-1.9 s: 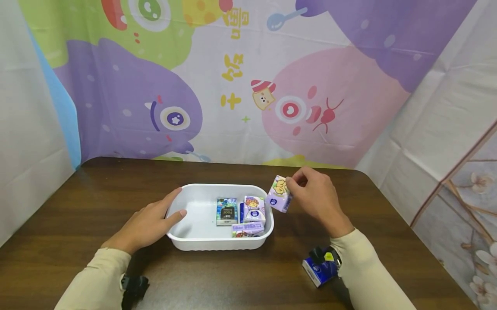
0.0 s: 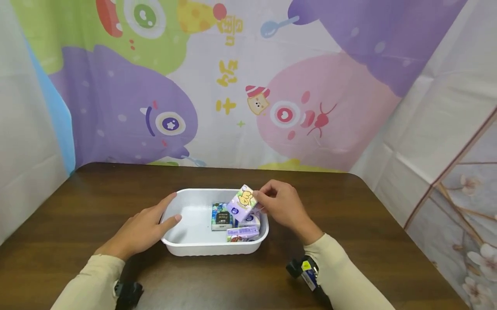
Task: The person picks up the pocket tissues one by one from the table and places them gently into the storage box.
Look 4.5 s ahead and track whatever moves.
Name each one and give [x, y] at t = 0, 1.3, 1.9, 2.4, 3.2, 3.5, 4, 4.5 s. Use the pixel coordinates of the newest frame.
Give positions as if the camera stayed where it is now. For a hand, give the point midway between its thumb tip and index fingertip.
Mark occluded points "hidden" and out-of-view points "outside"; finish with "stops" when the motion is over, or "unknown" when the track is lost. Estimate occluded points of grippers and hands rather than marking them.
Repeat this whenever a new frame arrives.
lavender tissue pack with yellow cartoon: [242, 203] [226, 206] stops
right hand: [254, 194] [238, 196] [243, 196] [259, 200] [267, 219] [273, 227] [281, 243] [291, 252]

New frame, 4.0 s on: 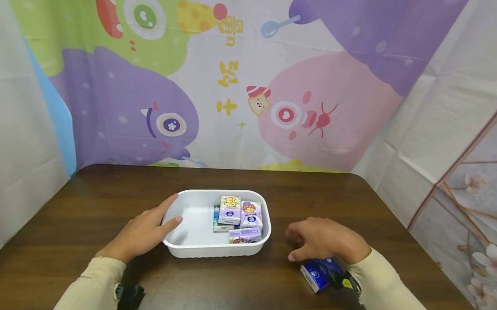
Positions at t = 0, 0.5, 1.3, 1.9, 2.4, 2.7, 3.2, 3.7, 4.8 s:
dark blue tissue pack: [319, 274] [319, 274] [323, 276] [313, 269] [296, 249] [294, 248] [288, 237] [286, 233] [282, 221]
right hand: [284, 244] [293, 253] [302, 256] [300, 252] [288, 236] [291, 241] [284, 226] [286, 218] [284, 200]

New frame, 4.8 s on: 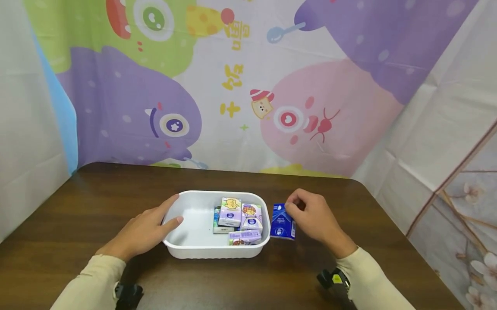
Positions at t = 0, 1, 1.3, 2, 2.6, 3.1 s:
dark blue tissue pack: [283, 221] [255, 217] [241, 215] [221, 219] [218, 232] [215, 233]
right hand: [284, 203] [262, 198] [249, 198] [233, 207] [225, 222] [224, 230]

